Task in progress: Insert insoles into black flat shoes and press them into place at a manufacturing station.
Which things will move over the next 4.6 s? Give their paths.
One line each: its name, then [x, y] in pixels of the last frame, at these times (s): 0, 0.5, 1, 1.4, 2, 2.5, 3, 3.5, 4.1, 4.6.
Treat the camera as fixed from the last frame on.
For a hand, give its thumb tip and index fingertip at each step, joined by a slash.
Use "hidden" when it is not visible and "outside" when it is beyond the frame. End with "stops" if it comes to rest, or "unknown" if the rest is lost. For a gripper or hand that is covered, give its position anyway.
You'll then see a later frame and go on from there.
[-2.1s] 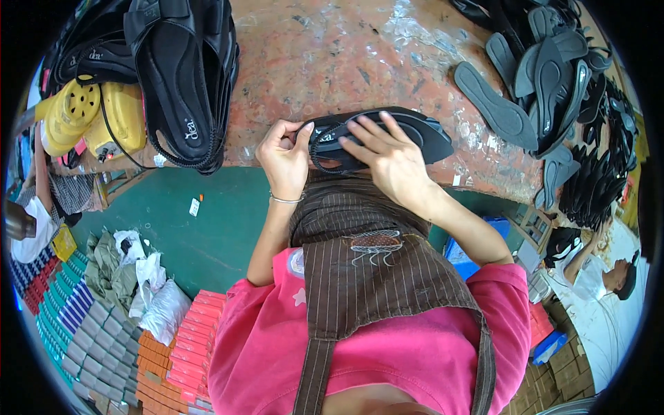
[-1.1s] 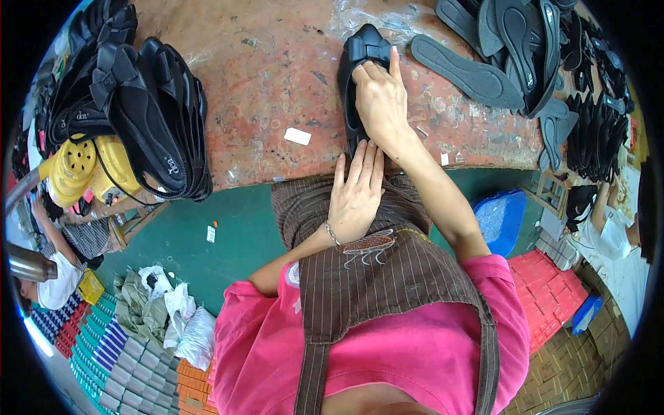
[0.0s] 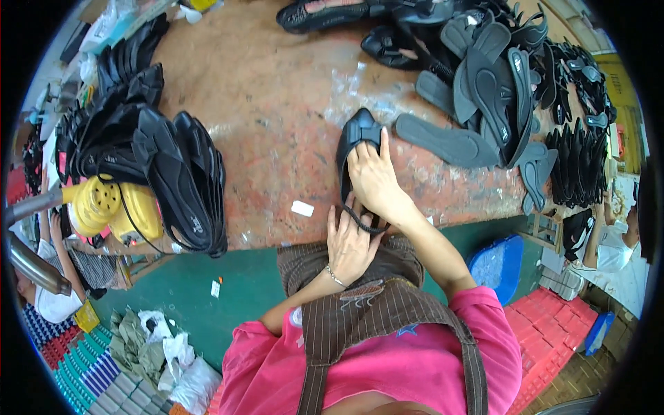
black slingback flat with bow: [360, 166] [247, 137] [249, 155] stops
black slingback flat with bow: [399, 50] [399, 50] [392, 92] [358, 203] [365, 209] [368, 210] [371, 204] [375, 169] [372, 162] [371, 153]
dark insole with logo: [355, 178] [244, 148] [246, 157] stops
dark insole with logo: [448, 142] [442, 160] [487, 198] [441, 188] [374, 204] [368, 204] [374, 200] [377, 165] [367, 176] [369, 161]
left hand: [372, 230]/[367, 211] [289, 201]/[279, 184] [422, 151]/[452, 104] [374, 229]/[377, 207] [318, 218]/[302, 205] [319, 210]/[307, 199] [312, 203]/[309, 206] [388, 250]/[385, 226] [381, 249]/[383, 221] [380, 239]/[379, 217]
right hand: [356, 166]/[356, 157] [434, 162]/[434, 143] [504, 185]/[497, 161] [443, 207]/[446, 180] [350, 221]/[339, 209] [349, 220]/[333, 207] [366, 213]/[349, 200] [380, 158]/[392, 135] [375, 175]/[363, 159] [377, 181]/[372, 145]

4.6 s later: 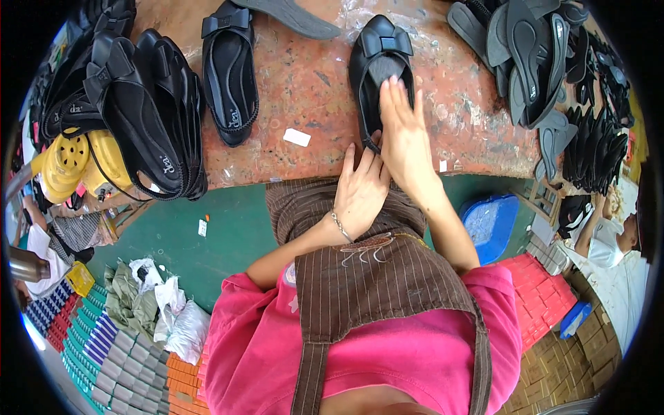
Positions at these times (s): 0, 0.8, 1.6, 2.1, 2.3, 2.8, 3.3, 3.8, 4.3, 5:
black slingback flat with bow: [381, 81] [380, 83] [372, 98] [241, 55] [228, 66] [233, 71] stops
black slingback flat with bow: outside outside outside outside outside outside [384, 124] [381, 127] [377, 127] [391, 110]
dark insole with logo: [380, 88] [375, 92] [372, 106] [242, 62] [229, 76] stops
dark insole with logo: [290, 16] [290, 16] outside [532, 49] [531, 82] [484, 143] [474, 127] [393, 127] [385, 125] [396, 108]
left hand: [385, 179]/[385, 153] [382, 176]/[386, 150] [345, 117]/[334, 108] [200, 80]/[200, 65] [204, 109]/[197, 102] outside [367, 159]/[384, 143] [316, 131]/[303, 107] [324, 115]/[312, 106] [335, 131]/[327, 141]
right hand: [388, 112]/[387, 71] [386, 93]/[378, 58] [286, 9]/outside [555, 80]/[526, 13] [523, 134]/[509, 68] [487, 125]/[469, 103] [466, 149]/[473, 114] [365, 136]/[355, 119] [357, 131]/[344, 113] [411, 93]/[433, 70]

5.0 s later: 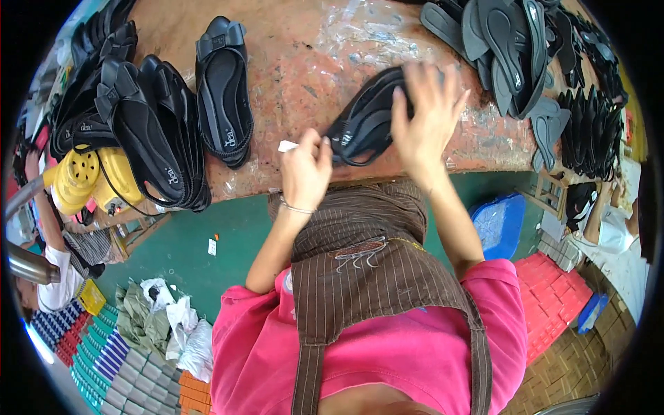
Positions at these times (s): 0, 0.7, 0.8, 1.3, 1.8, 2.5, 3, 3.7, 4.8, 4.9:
black slingback flat with bow: [376, 114] [391, 103] [395, 105] [393, 104] [393, 105] [214, 61] [218, 81] stops
black slingback flat with bow: outside outside outside outside outside outside outside outside [355, 146] [346, 147]
dark insole with logo: [380, 112] [384, 116] [389, 117] [386, 115] [391, 114] [217, 71] [219, 87] stops
dark insole with logo: hidden hidden hidden hidden hidden [463, 55] [393, 121] [497, 121] [441, 125] [391, 147]
dark insole with logo: hidden hidden hidden hidden hidden [415, 37] [351, 76] [351, 28] stops
left hand: [327, 140]/[320, 151] [383, 196]/[386, 170] [385, 191]/[386, 165] [382, 183]/[380, 165] [386, 178]/[375, 173] [188, 92]/[183, 93] [387, 98]/[323, 6] outside [266, 148]/[261, 135] [273, 163]/[265, 145]
right hand: [394, 96]/[412, 72] [391, 111]/[381, 90] [394, 113]/[387, 91] [390, 122]/[385, 88] [420, 114]/[405, 95] [480, 78]/[485, 70] [423, 140]/[426, 131] [486, 145]/[522, 122] [448, 159]/[445, 114] [393, 165]/[387, 136]

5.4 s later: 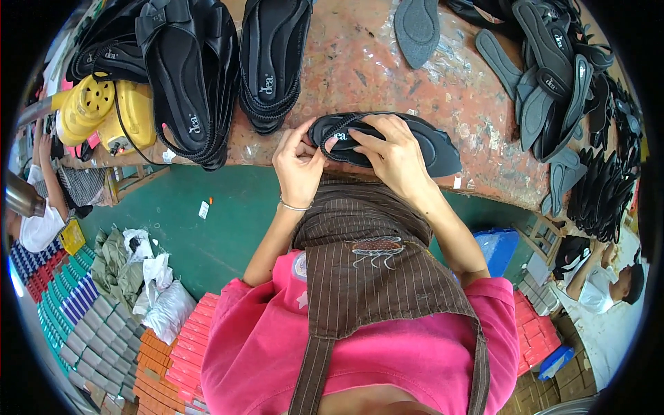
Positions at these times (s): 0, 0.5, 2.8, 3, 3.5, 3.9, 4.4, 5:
black slingback flat with bow: [381, 142] [383, 143] [417, 107] [422, 110] outside outside [274, 31] [291, 37]
black slingback flat with bow: hidden hidden hidden hidden [467, 5] [467, 5] [467, 5] [357, 96]
dark insole with logo: [392, 142] [394, 142] [410, 118] [418, 116] outside outside [267, 45] [285, 41]
dark insole with logo: [416, 28] [416, 28] [416, 28] [416, 28] [416, 28] [407, 6] outside [517, 192]
left hand: [333, 140]/[316, 121] [321, 120]/[319, 121] [399, 190]/[407, 166] [399, 160]/[376, 166] [264, 14]/[252, 25] [205, 20]/[199, 25] [233, 54]/[223, 41] [376, 137]/[395, 125]
right hand: [363, 149]/[355, 130] [372, 161]/[352, 140] [412, 100]/[415, 87] [440, 139]/[430, 118] [473, 87]/[470, 74] [400, 12]/[423, 2] outside [507, 190]/[517, 151]

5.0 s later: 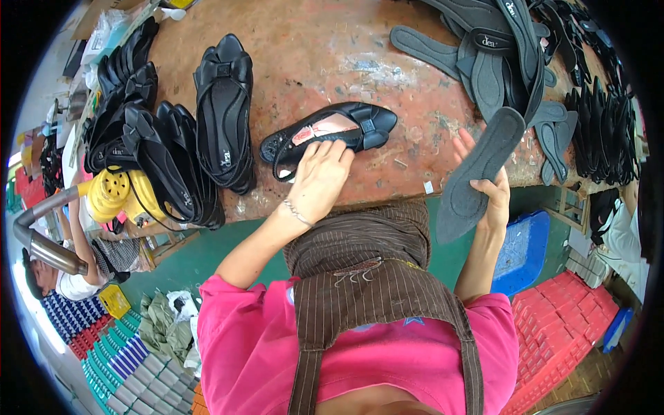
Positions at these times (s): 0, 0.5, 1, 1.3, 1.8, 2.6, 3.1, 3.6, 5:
black slingback flat with bow: [330, 135] [356, 151] [371, 153] [374, 156] [380, 161] [387, 121] [382, 118] [388, 117] [393, 102]
dark insole with logo: [479, 174] [386, 164] [348, 151] [335, 150] [334, 150] [349, 130] [351, 130] [346, 126] [330, 121]
left hand: [333, 171]/[347, 155] [301, 192]/[302, 180] [303, 171]/[283, 153] [302, 164]/[286, 154] [298, 153]/[292, 150] [366, 195]/[357, 197] [369, 205]/[368, 174] [371, 201]/[370, 174] [269, 203]/[265, 200]
right hand: [474, 176]/[476, 131] [383, 173]/[368, 148] [341, 163]/[329, 149] [328, 162]/[316, 149] [330, 170]/[310, 159] [369, 102]/[377, 88] [363, 116]/[355, 104] [366, 131]/[356, 94] [377, 113]/[385, 98]

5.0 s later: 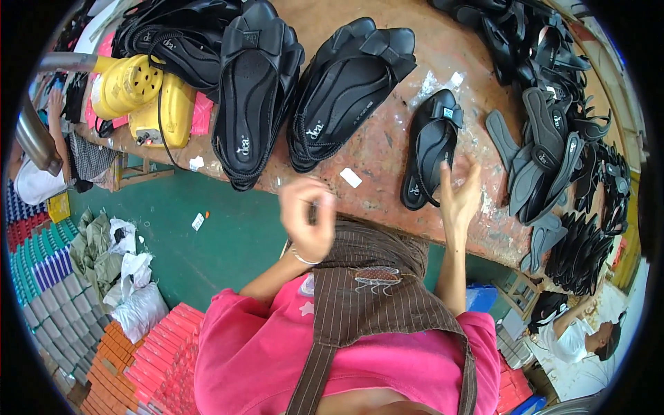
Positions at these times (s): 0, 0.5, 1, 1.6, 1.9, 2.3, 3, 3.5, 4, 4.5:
black slingback flat with bow: hidden hidden [324, 109] [196, 250] [202, 315] [141, 231] [122, 207] [119, 227] [164, 214] hidden
black slingback flat with bow: hidden hidden [337, 103] [213, 243] [197, 294] [150, 221] [130, 189] [124, 205] [166, 208] hidden
black slingback flat with bow: hidden hidden [354, 98] [237, 241] [228, 302] [160, 210] [137, 173] [129, 188] [168, 202] hidden
black slingback flat with bow: [351, 95] [351, 95] [372, 94] [244, 196] [207, 291] [151, 205] [126, 166] [115, 178] [158, 202] hidden
black slingback flat with bow: [432, 148] [406, 68] [408, 88] [389, 134] [212, 250] [173, 173] [140, 138] [126, 148] [176, 188] [145, 224]
dark insole with logo: [428, 158] [395, 73] [401, 100] hidden hidden hidden hidden hidden [167, 183] [138, 212]
left hand: [332, 195]/[329, 191] [276, 124]/[292, 118] [300, 99]/[317, 104] [179, 185]/[218, 139] [161, 252]/[178, 212] [121, 229]/[128, 198] [93, 218]/[93, 203] [94, 240]/[94, 227] [139, 206]/[164, 179] [132, 215]/[155, 181]
right hand: [449, 165]/[458, 157] [397, 99]/[405, 89] [373, 136]/[369, 119] [270, 151]/[201, 135] [169, 231]/[131, 241] [175, 192]/[171, 179] [150, 143]/[157, 149] [137, 152]/[142, 161] [160, 169]/[161, 169] [132, 213]/[132, 187]

